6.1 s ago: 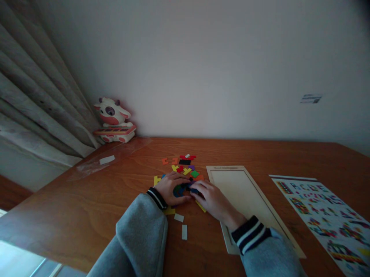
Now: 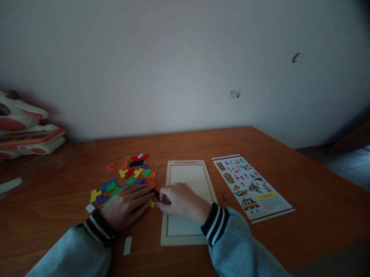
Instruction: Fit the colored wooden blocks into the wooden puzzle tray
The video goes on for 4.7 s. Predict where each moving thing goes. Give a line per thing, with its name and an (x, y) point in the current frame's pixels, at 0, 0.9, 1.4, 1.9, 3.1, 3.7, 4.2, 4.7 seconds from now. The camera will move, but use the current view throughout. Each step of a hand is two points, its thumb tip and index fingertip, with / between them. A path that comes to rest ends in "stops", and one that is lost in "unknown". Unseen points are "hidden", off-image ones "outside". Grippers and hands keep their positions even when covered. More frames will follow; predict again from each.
wooden puzzle tray: (188, 197) (188, 197) (188, 197) (188, 197) (177, 196) stops
orange U-shaped block: (151, 175) (151, 175) (151, 175) (151, 175) hidden hidden hidden (142, 177)
left hand: (146, 205)/(156, 196) (144, 203)/(150, 195) (140, 199)/(147, 194) (145, 195)/(151, 180) (147, 184)/(150, 179) (147, 184)/(149, 180) (148, 187)/(151, 184) (143, 187)/(150, 183)
right hand: (158, 205)/(163, 202) (149, 224)/(153, 195) (151, 236)/(148, 201) (169, 202)/(169, 177) (177, 182)/(177, 170) (176, 185)/(180, 172) stops

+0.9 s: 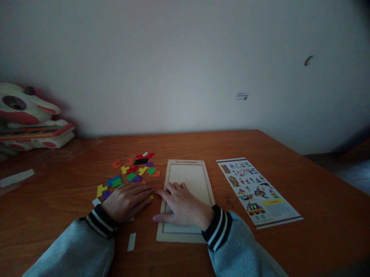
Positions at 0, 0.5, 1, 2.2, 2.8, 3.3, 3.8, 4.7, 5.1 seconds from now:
orange U-shaped block: (156, 174) (156, 174) (156, 174) hidden hidden hidden (147, 174) (175, 188) (184, 184)
left hand: (148, 200)/(154, 193) (145, 196)/(151, 191) (150, 193)/(155, 179) (152, 182)/(154, 177) (151, 182)/(154, 179) (153, 185)/(155, 183) (147, 184)/(154, 181) (169, 199)/(169, 182) (166, 197)/(167, 185)
right hand: (153, 222)/(158, 193) (155, 233)/(152, 199) (173, 201)/(173, 176) (181, 182)/(181, 170) (180, 184)/(184, 172) (181, 184)/(183, 172) (180, 184)/(183, 172) (177, 184)/(175, 185) (183, 183)/(180, 176)

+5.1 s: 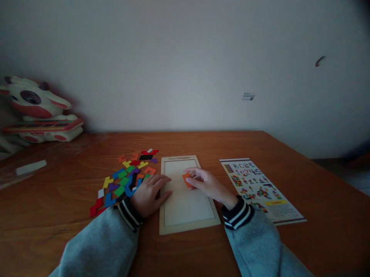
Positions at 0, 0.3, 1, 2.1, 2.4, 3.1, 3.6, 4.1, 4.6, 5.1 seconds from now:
orange U-shaped block: (188, 180) (190, 195) (190, 208) stops
yellow T-shaped block: hidden hidden hidden hidden hidden hidden hidden (175, 189) (189, 199) (190, 200)
left hand: (170, 191)/(171, 181) (167, 188)/(169, 178) (158, 181)/(162, 175) (148, 187)/(154, 181) (147, 185)/(152, 181) (149, 181)/(151, 173) (147, 183)/(157, 176) (172, 192)/(172, 185) (180, 226)/(190, 210) (178, 219)/(187, 211)
right hand: (187, 179)/(184, 173) (189, 194)/(185, 189) (188, 193)/(185, 192) (191, 187)/(185, 186) (191, 188)/(185, 186) (190, 188)/(185, 188) (190, 189)/(185, 189) (181, 192)/(179, 185) (192, 191)/(192, 195) (191, 195)/(192, 194)

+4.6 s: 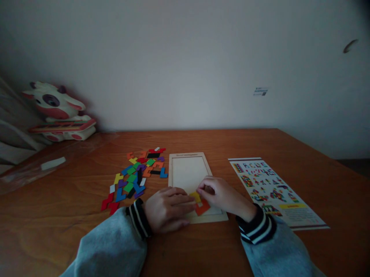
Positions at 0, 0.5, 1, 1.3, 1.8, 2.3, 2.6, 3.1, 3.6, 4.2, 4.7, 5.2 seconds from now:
wooden puzzle tray: (192, 184) (192, 183) (192, 183) (189, 183) (188, 183) (188, 183) (188, 183) (188, 183) (198, 184) (192, 192) (185, 183) (185, 183)
orange U-shaped block: (202, 208) (202, 208) (201, 204) (206, 206) (206, 209) (206, 209) (206, 209) (206, 208) (212, 200) (219, 191) (211, 179) (204, 182)
yellow T-shaped block: (196, 198) (197, 199) (197, 197) (204, 199) (203, 202) (204, 204) (203, 202) (205, 200) (209, 193) (214, 186) (207, 177) (199, 178)
left hand: (187, 223)/(198, 208) (185, 217)/(194, 210) (181, 212)/(187, 191) (178, 213)/(184, 189) (176, 213)/(182, 188) (177, 212)/(184, 189) (177, 212)/(184, 188) (165, 189)/(177, 178) (175, 198)/(185, 193) (173, 208)/(173, 180) (161, 192)/(161, 175) (167, 197)/(161, 173)
right hand: (199, 190)/(200, 194) (199, 193)/(199, 192) (193, 207)/(193, 195) (198, 210)/(198, 199) (198, 198)/(202, 198) (197, 200)/(203, 197) (197, 194)/(201, 195) (202, 212)/(203, 191) (202, 185)/(205, 172) (216, 183)/(209, 178) (213, 184)/(207, 172) (201, 187)/(201, 179)

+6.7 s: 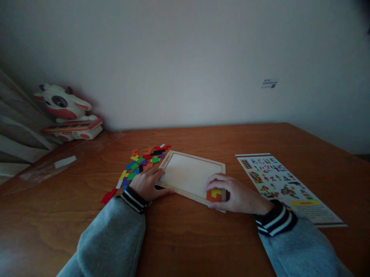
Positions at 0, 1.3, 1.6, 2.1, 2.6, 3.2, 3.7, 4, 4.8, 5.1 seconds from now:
wooden puzzle tray: (193, 176) (197, 166) (198, 167) (197, 180) (191, 186) (190, 187) (191, 192) stops
orange U-shaped block: (213, 197) (222, 183) (225, 184) (226, 212) stops
yellow T-shaped block: (216, 192) (220, 178) (225, 178) (224, 202) stops
left hand: (172, 192)/(166, 174) (155, 179)/(164, 175) (156, 177)/(157, 170) (159, 180)/(164, 173) (162, 186)/(166, 171) (162, 186)/(166, 171) (161, 179)/(164, 168) (153, 169)/(152, 161) (150, 179)/(153, 173) (145, 207)/(148, 195)
right hand: (212, 208)/(206, 193) (217, 190)/(213, 174) (223, 192)/(216, 174) (221, 188)/(218, 184) (209, 188)/(206, 171) (211, 188)/(206, 172) (214, 177)/(210, 173) stops

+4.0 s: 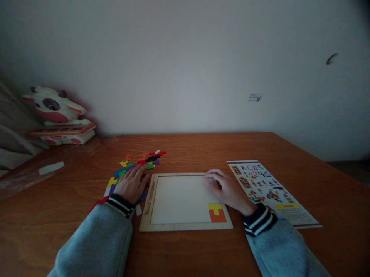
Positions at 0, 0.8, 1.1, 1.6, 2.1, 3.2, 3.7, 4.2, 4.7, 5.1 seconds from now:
small white rectangular block: (138, 209) (138, 209) (138, 210) (143, 198) hidden (215, 203) (217, 201) (212, 200) (212, 199) (215, 198)
left hand: (148, 176)/(147, 167) (145, 186)/(148, 179) (139, 215)/(142, 203) (142, 202)/(146, 195) (213, 198)/(214, 199) (172, 185)/(177, 181) (168, 183)/(176, 178) stops
right hand: (209, 182)/(205, 179) (209, 183)/(205, 179) (209, 183)/(205, 180) (209, 181)/(205, 178) (210, 178)/(207, 176) (215, 204)/(208, 177) (216, 200)/(208, 181) (210, 195)/(213, 188) (210, 194)/(214, 190) (214, 199)/(216, 193)

